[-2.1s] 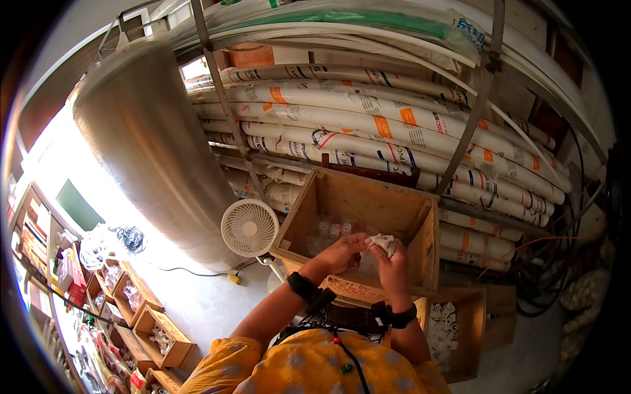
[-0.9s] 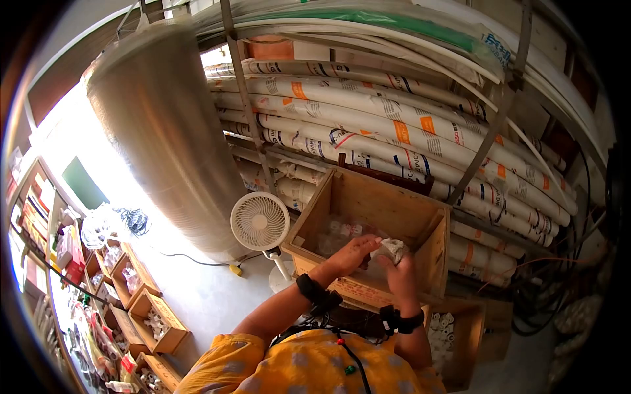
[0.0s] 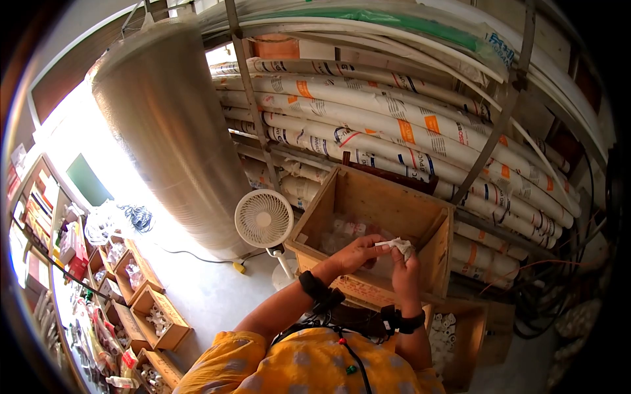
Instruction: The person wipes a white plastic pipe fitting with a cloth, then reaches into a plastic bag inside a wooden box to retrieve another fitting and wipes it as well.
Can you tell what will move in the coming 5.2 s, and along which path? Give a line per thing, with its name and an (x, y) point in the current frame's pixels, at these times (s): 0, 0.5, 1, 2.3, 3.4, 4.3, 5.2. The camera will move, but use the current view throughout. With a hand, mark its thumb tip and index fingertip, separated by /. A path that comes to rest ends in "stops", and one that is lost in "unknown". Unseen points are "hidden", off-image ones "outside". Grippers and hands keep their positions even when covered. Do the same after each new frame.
off-white cloth: (401, 246) (397, 248) (395, 248) (398, 248) (404, 249) (392, 251) (416, 243)
left hand: (385, 246)/(391, 247) (382, 241)/(387, 244) (380, 236)/(387, 242) (383, 239)/(390, 242) (378, 235)/(386, 241) (380, 237)/(390, 241) (384, 254)/(393, 244)
right hand: (392, 250)/(394, 244) (388, 251)/(393, 242) (386, 254)/(392, 240) (389, 253)/(393, 242) (396, 251)/(401, 244) (388, 257)/(399, 245) (411, 244)/(407, 239)

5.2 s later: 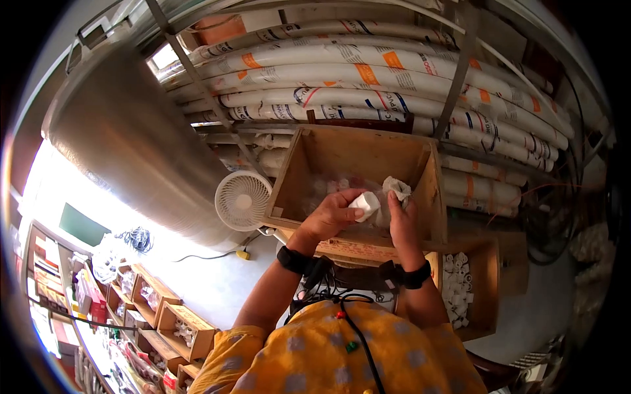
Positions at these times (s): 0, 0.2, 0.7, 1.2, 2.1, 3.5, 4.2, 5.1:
off-white cloth: (397, 189) (391, 190) (394, 189) (376, 191) (357, 191) (393, 203) (399, 205) (398, 204)
white plastic pipe fitting: (365, 206) (367, 208) (361, 204) (350, 183) (405, 209) hidden hidden hidden
left hand: (363, 210)/(372, 195) (366, 215)/(374, 197) (358, 207)/(370, 197) (348, 185)/(357, 173) (404, 223)/(409, 198) (378, 212)/(376, 193) (374, 212)/(376, 196) (367, 202)/(374, 192)
right hand: (392, 191)/(387, 187) (387, 195)/(383, 189) (382, 193)/(385, 186) (378, 194)/(378, 193) (383, 206)/(384, 193) (375, 211)/(379, 192) (389, 202)/(387, 187) (383, 205)/(387, 189)

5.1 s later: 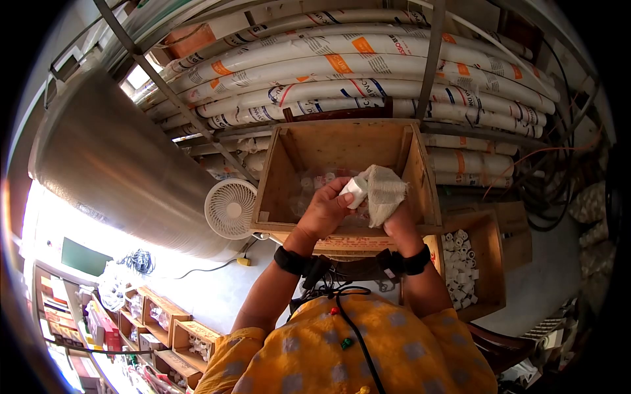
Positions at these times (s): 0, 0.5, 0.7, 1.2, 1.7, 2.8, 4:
left hand: (350, 194)/(357, 183) (350, 190)/(361, 181) (340, 184)/(357, 181) (348, 190)/(363, 184) (342, 187)/(357, 182) (349, 193)/(364, 189) (349, 193)/(365, 189)

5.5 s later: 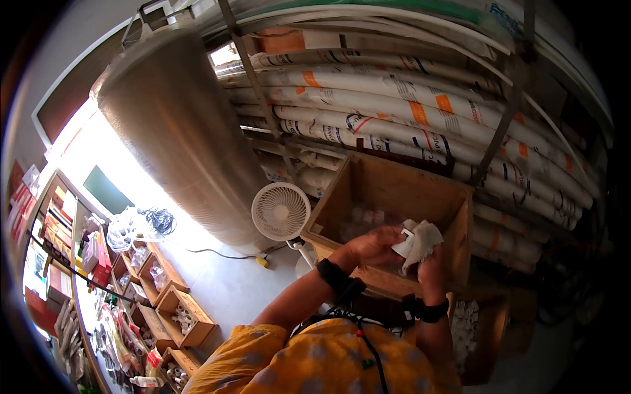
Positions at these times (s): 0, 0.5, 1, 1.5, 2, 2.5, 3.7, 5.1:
left hand: (402, 237)/(416, 235) (399, 226)/(413, 231) (397, 222)/(413, 226) (404, 231)/(416, 231) (399, 225)/(409, 220) (398, 223)/(408, 216) (403, 237)/(408, 227) (402, 242)/(406, 227)
right hand: (422, 240)/(420, 229) (411, 243)/(413, 226) (412, 241)/(417, 225) (418, 240)/(419, 226) (409, 238)/(414, 230) (424, 236)/(424, 224) (415, 238)/(418, 227) (427, 229)/(420, 229)

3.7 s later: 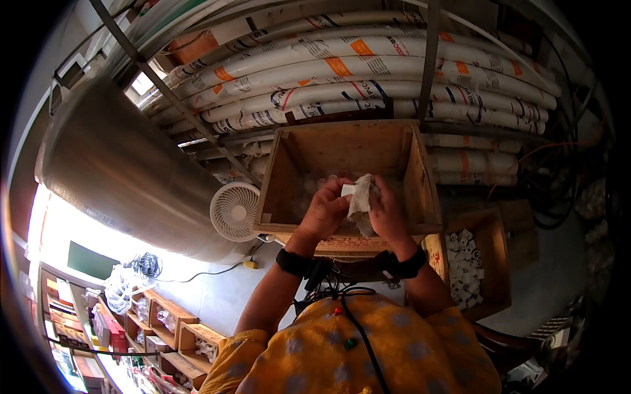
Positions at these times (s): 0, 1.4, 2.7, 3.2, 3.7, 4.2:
off-white cloth: (361, 200) (367, 198) (367, 202) (366, 204) (375, 200) (368, 203)
left hand: (350, 196)/(352, 184) (352, 201)/(350, 184) (357, 202)/(356, 186) (350, 196)/(355, 185) (341, 190)/(352, 180) (334, 187)/(347, 180)
right hand: (363, 193)/(363, 180) (373, 179)/(369, 181) (371, 182)/(366, 184) (366, 186)/(364, 183) (389, 176)/(377, 175) (372, 182)/(368, 176)

